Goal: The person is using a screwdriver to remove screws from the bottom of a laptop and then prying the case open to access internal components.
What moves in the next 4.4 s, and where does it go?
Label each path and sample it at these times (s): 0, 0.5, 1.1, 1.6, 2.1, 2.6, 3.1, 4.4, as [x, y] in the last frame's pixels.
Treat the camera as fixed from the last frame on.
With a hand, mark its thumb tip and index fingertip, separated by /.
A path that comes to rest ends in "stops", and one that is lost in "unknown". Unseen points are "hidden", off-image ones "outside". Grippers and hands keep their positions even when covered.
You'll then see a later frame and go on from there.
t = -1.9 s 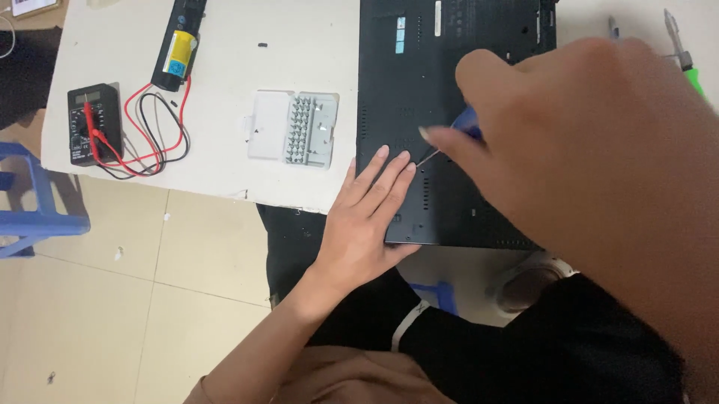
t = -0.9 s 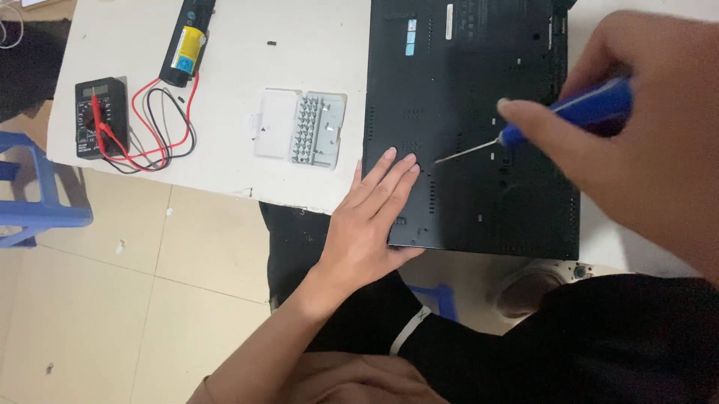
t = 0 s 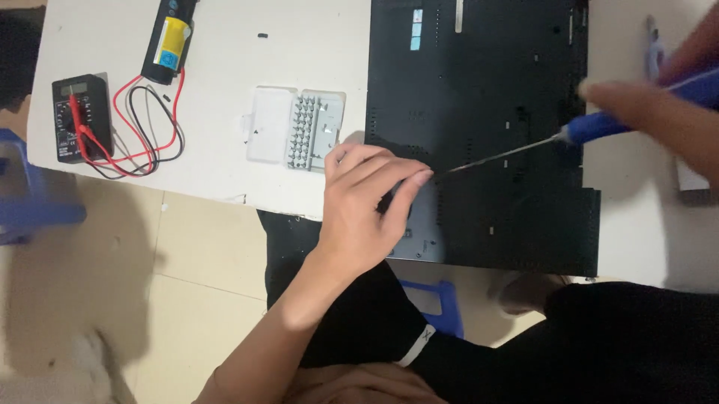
blue-handled screwdriver: [595, 126] [596, 129] [590, 133] [587, 138] [587, 139] [584, 141] [578, 137] [553, 79]
tiny screw: hidden hidden hidden hidden [441, 186] [441, 186] [439, 179] [428, 140]
left hand: [424, 173]/[426, 174] [424, 182]/[421, 184] [408, 174]/[411, 183] [431, 183]/[438, 178] [435, 212]/[426, 177] [436, 190]/[438, 181] [434, 172]/[430, 175] [428, 144]/[463, 144]
right hand: [579, 105]/[615, 85] [578, 108]/[660, 75] [572, 116]/[640, 91] [569, 114]/[638, 83] [566, 118]/[626, 86] [568, 121]/[628, 89] [567, 125]/[644, 90] [552, 66]/[596, 61]

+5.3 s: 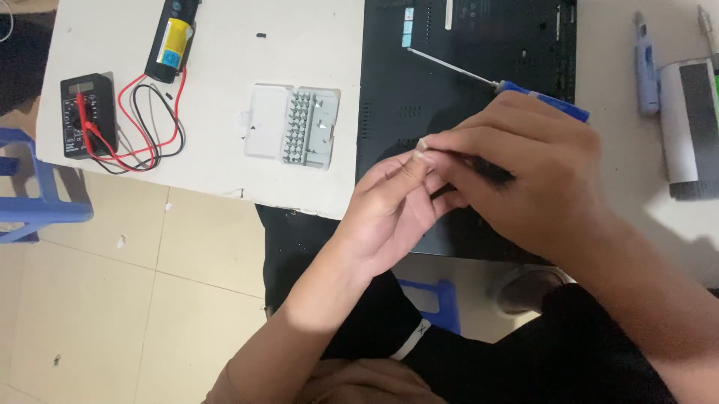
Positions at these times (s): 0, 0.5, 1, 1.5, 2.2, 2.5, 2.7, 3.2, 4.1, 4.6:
blue-handled screwdriver: [508, 89] [508, 89] [508, 89] [508, 89] [508, 89] [508, 89] [508, 89] [513, 80] [555, 116] [499, 125]
tiny screw: [424, 150] [427, 137] [419, 166] [418, 176] hidden hidden hidden hidden [423, 176] [423, 176]
left hand: [424, 157]/[449, 160] [404, 143]/[437, 143] [339, 177]/[362, 181] [347, 176]/[362, 186] [427, 228]/[402, 180] [426, 221]/[409, 174] [425, 220]/[425, 179] [426, 219]/[423, 180] [431, 230]/[414, 189] [420, 249]/[420, 195]
right hand: [425, 144]/[426, 144] [434, 129]/[440, 138] [422, 173]/[434, 171] [426, 188]/[432, 177] [436, 207]/[431, 180] [459, 171]/[470, 172] [537, 102]/[578, 43] [536, 114]/[569, 85] [591, 140]/[527, 109] [549, 102]/[500, 116]

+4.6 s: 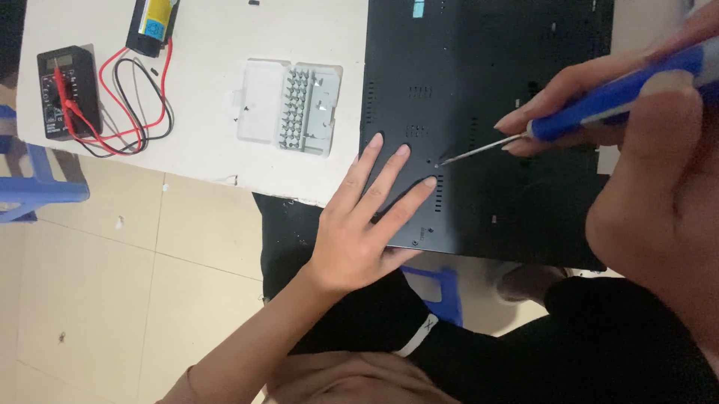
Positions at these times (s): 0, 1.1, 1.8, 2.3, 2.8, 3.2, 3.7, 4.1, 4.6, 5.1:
blue-handled screwdriver: [573, 118] [580, 123] [589, 125] [545, 135] [490, 86] [504, 109] [518, 129] [498, 154] [481, 173] [513, 156]
left hand: [429, 242]/[433, 186] [419, 229]/[434, 186] [419, 231]/[433, 186] [417, 232]/[433, 185] [414, 241]/[433, 174] [409, 243]/[430, 176] [413, 237]/[430, 178] [412, 242]/[428, 179] [410, 245]/[429, 182] [401, 235]/[428, 177]
right hand: [619, 84]/[538, 99] [598, 101]/[597, 60] [595, 94]/[605, 50] [495, 157]/[569, 62] [414, 52]/[468, 31] [439, 104]/[518, 84] [485, 115]/[562, 111] [541, 139]/[515, 71] [501, 133]/[617, 149] [502, 159]/[562, 119]

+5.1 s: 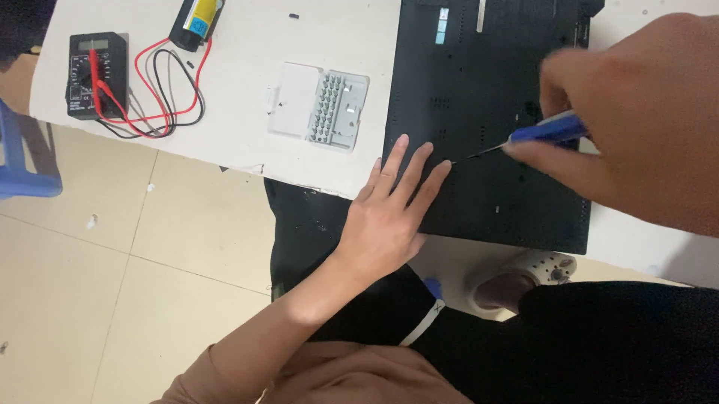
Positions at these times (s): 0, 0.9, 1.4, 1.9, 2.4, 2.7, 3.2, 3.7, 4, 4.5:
blue-handled screwdriver: [532, 136] [528, 139] [523, 162] [512, 154] [522, 148] [519, 152] [521, 148] [508, 154] [466, 160] [547, 134]
left hand: [413, 222]/[448, 165] [408, 211]/[446, 161] [406, 212]/[446, 163] [409, 204]/[446, 163] [410, 197]/[443, 161] [406, 197]/[443, 162] [401, 201]/[435, 158] [409, 206]/[449, 163] [407, 215]/[448, 166] [426, 235]/[453, 165]
right hand: [510, 152]/[557, 122] [501, 168]/[542, 122] [521, 182]/[541, 154] [530, 170]/[523, 127] [518, 171]/[547, 121] [525, 174]/[521, 114] [527, 166]/[566, 131] [555, 147]/[573, 142] [528, 155]/[562, 184] [516, 124]/[582, 121]

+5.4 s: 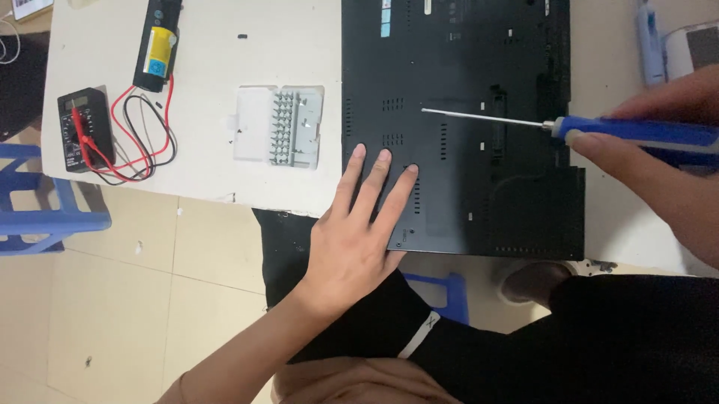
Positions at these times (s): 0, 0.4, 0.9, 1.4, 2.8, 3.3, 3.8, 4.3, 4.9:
blue-handled screwdriver: [575, 128] [578, 126] [571, 140] [579, 153] [576, 128] [574, 129] [575, 127] [577, 121] [536, 215]
left hand: [404, 241]/[416, 173] [404, 242]/[408, 173] [401, 237]/[413, 176] [401, 240]/[412, 175] [397, 186]/[394, 195] [405, 232]/[400, 240] [406, 227]/[373, 179] [400, 223]/[351, 157] [377, 239]/[383, 215]
right hand: [576, 147]/[617, 97] [579, 149]/[606, 111] [574, 159]/[612, 115] [575, 175]/[615, 125] [587, 130]/[597, 106] [584, 129]/[608, 92] [589, 137]/[595, 105] [591, 149]/[583, 113] [549, 188]/[546, 188]

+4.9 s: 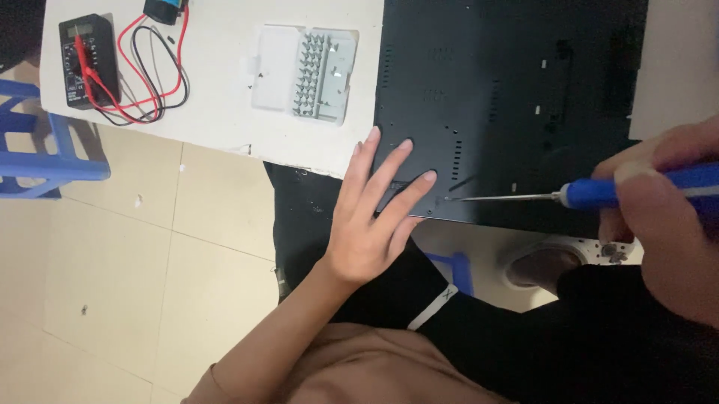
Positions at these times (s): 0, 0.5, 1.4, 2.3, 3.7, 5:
blue-handled screwdriver: [590, 194] [581, 193] [530, 180] [585, 192] hidden hidden
left hand: [416, 206]/[431, 178] [420, 203]/[433, 177] [424, 210]/[437, 181] [402, 195]/[420, 181] [417, 207]/[438, 194] [419, 200]/[444, 187]
right hand: [613, 165]/[604, 166] [593, 162]/[597, 148] [471, 208]/[535, 138] [561, 208]/[614, 188] [498, 202]/[556, 235] [574, 226]/[579, 265]

